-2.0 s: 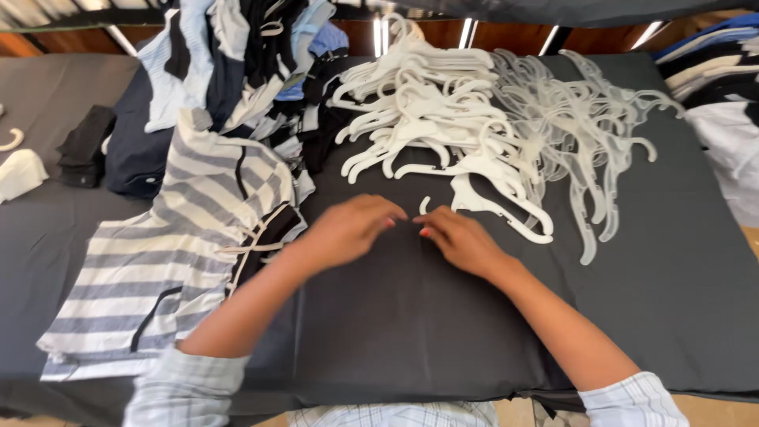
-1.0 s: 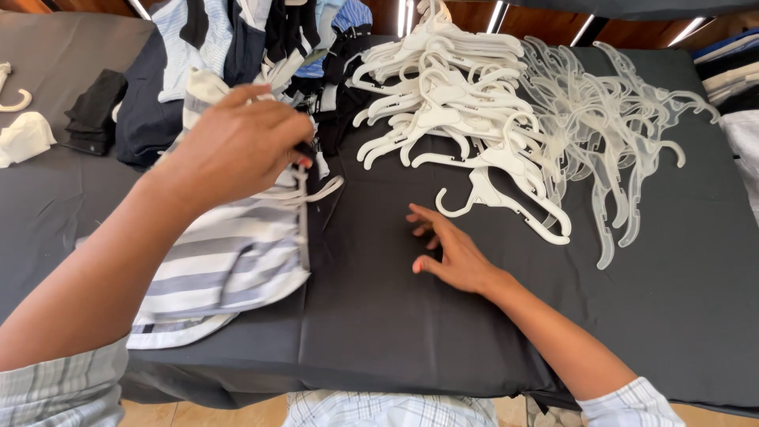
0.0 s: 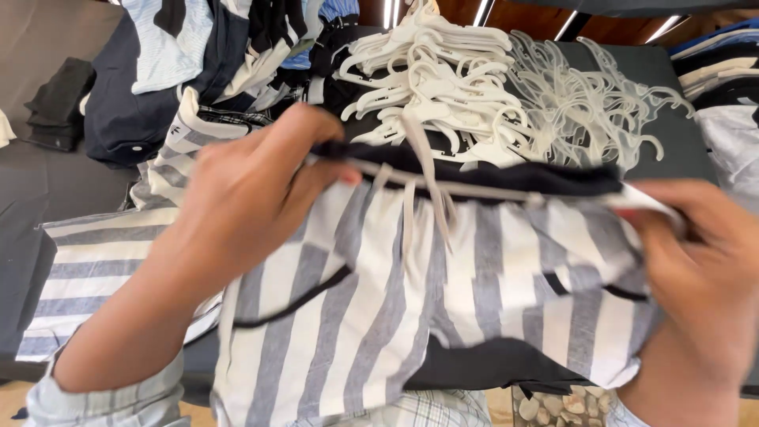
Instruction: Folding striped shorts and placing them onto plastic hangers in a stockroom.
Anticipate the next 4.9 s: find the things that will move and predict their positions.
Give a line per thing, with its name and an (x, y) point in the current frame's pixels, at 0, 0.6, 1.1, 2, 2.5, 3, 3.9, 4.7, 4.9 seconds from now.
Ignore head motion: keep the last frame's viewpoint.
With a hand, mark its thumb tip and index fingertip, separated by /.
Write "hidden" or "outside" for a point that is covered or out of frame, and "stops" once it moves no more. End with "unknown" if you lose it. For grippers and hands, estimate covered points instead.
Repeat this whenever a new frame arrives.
grey and white striped shorts: (427, 273) (430, 253) (425, 250) (428, 231) (418, 231) (421, 241) (419, 230) (429, 240) (427, 236)
left hand: (350, 163)/(327, 143) (424, 252)/(426, 203) (374, 237)/(379, 199) (372, 291)/(370, 244) (359, 300)/(359, 261) (420, 263)/(417, 209) (412, 314)/(424, 276) (426, 273)/(428, 227) (414, 270)/(414, 229)
right hand: (645, 209)/(627, 188) (424, 244)/(436, 197) (482, 240)/(484, 203) (494, 271)/(511, 229) (488, 278)/(486, 239) (425, 235)/(435, 190) (432, 295)/(432, 250) (436, 237)/(439, 198) (474, 236)/(482, 201)

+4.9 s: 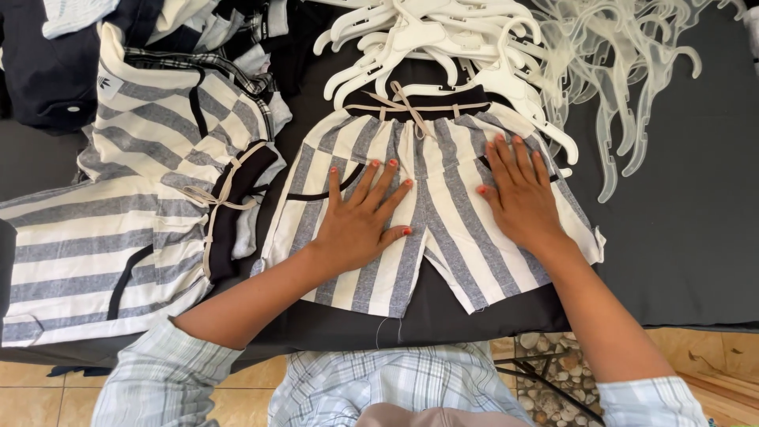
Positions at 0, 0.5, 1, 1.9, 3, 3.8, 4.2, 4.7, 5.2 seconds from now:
grey and white striped shorts: (425, 199) (419, 199) (431, 197) (358, 213) (363, 197) (361, 218) (367, 211) (369, 202) (361, 216)
left hand: (410, 229)/(410, 183) (412, 261)/(411, 205) (421, 248)/(421, 198) (306, 220)/(292, 183) (369, 282)/(350, 213) (376, 202)/(366, 144) (364, 233)/(347, 175) (350, 272)/(353, 217) (447, 170)/(413, 163)
right hand: (478, 188)/(488, 147) (561, 223)/(586, 197) (603, 178)/(612, 175) (363, 203)/(370, 151) (352, 269)/(349, 212) (363, 207)/(367, 158) (380, 200)/(402, 155) (404, 271)/(419, 214) (416, 277)/(426, 272)

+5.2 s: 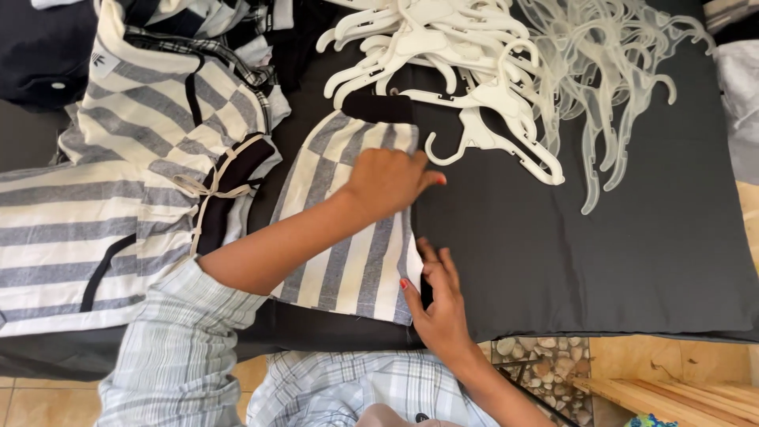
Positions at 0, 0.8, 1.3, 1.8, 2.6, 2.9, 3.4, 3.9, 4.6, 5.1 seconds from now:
grey and white striped shorts: (356, 219) (401, 207) (394, 212) (396, 202) (394, 196) (395, 203) (395, 204) (393, 200) (389, 201) (374, 205)
left hand: (444, 180)/(409, 169) (324, 159)/(319, 117) (387, 207)/(376, 145) (400, 261)/(382, 188) (375, 299)/(371, 232) (390, 243)/(372, 187) (385, 246)/(369, 185) (410, 318)/(422, 291) (380, 207)/(380, 186) (314, 186)/(309, 143)
right hand: (408, 284)/(418, 279) (405, 321)/(385, 283) (383, 187)/(382, 142) (381, 226)/(387, 179) (388, 261)/(397, 211) (403, 207)/(416, 162) (410, 211)/(415, 166) (447, 229)/(458, 198) (417, 211)/(408, 204) (441, 200)/(428, 178)

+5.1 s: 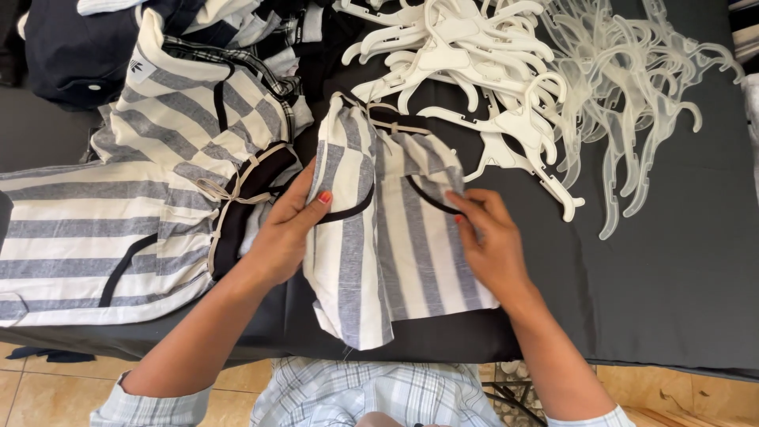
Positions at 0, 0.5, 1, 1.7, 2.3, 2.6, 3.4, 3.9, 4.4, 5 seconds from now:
grey and white striped shorts: (391, 219) (434, 239) (434, 242) (437, 245) (436, 235) (438, 240) (436, 243) (439, 248) (445, 274) (447, 277)
white plastic hanger: (519, 123) (519, 123) (519, 123) (519, 123) (519, 123) (519, 123) (534, 128) (675, 79) (644, 154) (536, 174)
left hand: (334, 197)/(332, 152) (331, 210)/(336, 179) (373, 287)/(384, 242) (414, 234)/(426, 183) (404, 325)/(420, 271) (375, 276)/(377, 222) (395, 146)/(399, 126) (402, 151)/(426, 155) (386, 209)/(426, 226) (411, 203)/(443, 222)
right hand: (459, 218)/(448, 195) (531, 233)/(551, 199) (470, 278)/(477, 233) (441, 230)/(442, 185) (436, 285)/(446, 235) (500, 265)/(511, 225) (531, 152)/(554, 125) (660, 98)/(693, 99) (639, 169)/(658, 142) (536, 180)/(547, 169)

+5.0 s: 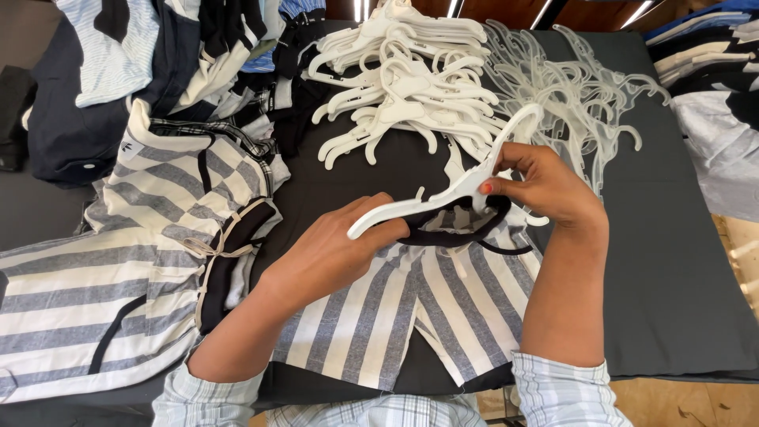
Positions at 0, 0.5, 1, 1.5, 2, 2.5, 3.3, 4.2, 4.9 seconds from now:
grey and white striped shorts: (415, 285) (414, 277) (409, 274) (409, 273) (404, 275) (394, 236) (402, 236) (394, 223) (424, 198)
white plastic hanger: (472, 184) (497, 165) (498, 174) (449, 200) (432, 186) (387, 132) (424, 138) (410, 138) (482, 87)
left hand: (374, 225)/(403, 236) (367, 205)/(372, 207) (336, 195)/(353, 194) (348, 205)/(364, 197) (370, 219)/(372, 206) (320, 179)/(328, 147) (332, 183)/(332, 168) (335, 169)/(323, 169) (320, 160)/(318, 158)
right hand: (478, 191)/(485, 180) (502, 176)/(508, 167) (507, 182)/(513, 184) (479, 196)/(467, 199) (444, 186)/(452, 179) (496, 179)/(498, 176) (493, 163)/(490, 152) (485, 176)/(492, 120) (552, 123)/(558, 133)

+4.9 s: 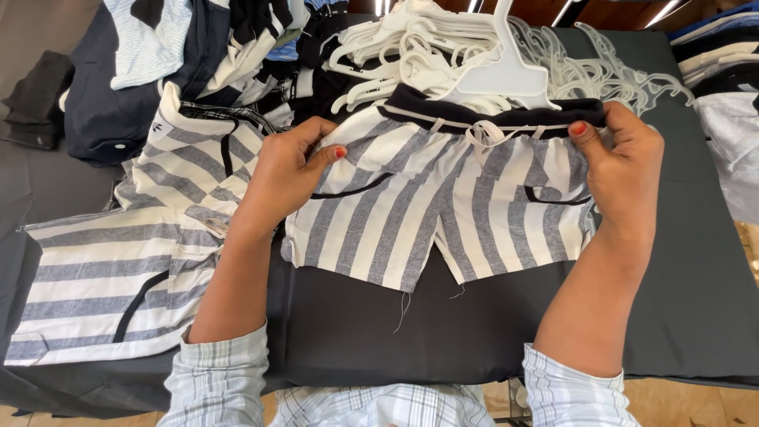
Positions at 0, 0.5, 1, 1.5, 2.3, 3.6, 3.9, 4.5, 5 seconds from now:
grey and white striped shorts: (441, 190) (452, 171) (470, 156) (493, 133) (482, 152) (506, 144) (570, 144) (712, 191) outside
white plastic hanger: (504, 81) (534, 58) (572, 56) (637, 16) (544, 47) (656, 72) outside outside outside
left hand: (341, 148)/(340, 146) (338, 147)/(328, 152) (346, 151)/(330, 158) (330, 148)/(330, 134) (358, 157)/(337, 94) (352, 164)/(316, 168) (378, 146)/(349, 160) (624, 179)/(647, 133) (615, 234)/(626, 215)
right hand: (574, 119)/(580, 130) (595, 112)/(605, 129) (624, 110)/(659, 151) (670, 97)/(677, 132) (606, 123)/(634, 160) (685, 140)/(702, 137) outside unknown

